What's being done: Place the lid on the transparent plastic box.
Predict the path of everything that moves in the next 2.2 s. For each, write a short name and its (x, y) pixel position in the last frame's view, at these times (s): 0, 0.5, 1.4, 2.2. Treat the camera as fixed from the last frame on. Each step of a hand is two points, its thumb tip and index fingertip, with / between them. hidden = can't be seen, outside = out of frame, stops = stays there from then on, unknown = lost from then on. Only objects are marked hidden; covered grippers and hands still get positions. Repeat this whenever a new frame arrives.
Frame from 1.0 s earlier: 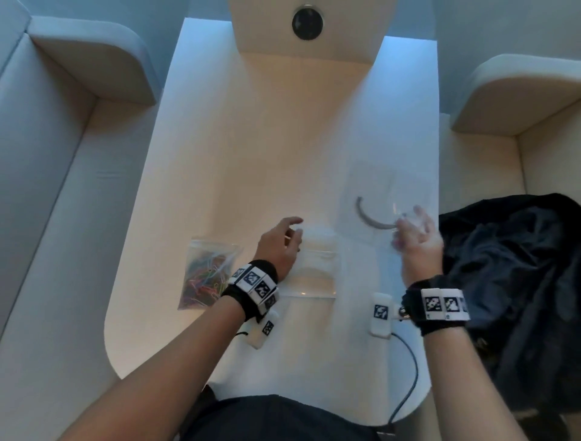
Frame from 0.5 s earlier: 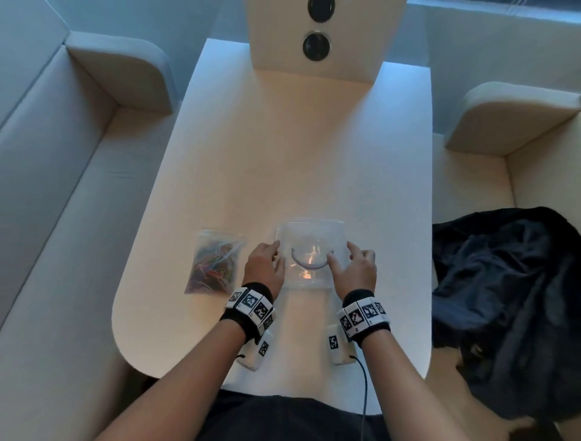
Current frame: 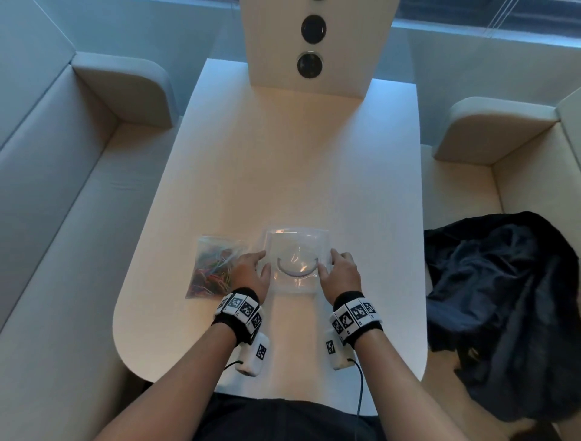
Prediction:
right hand: (320, 260)/(328, 255) (327, 259)/(328, 252) (331, 265)/(334, 250) (332, 266)/(332, 264)

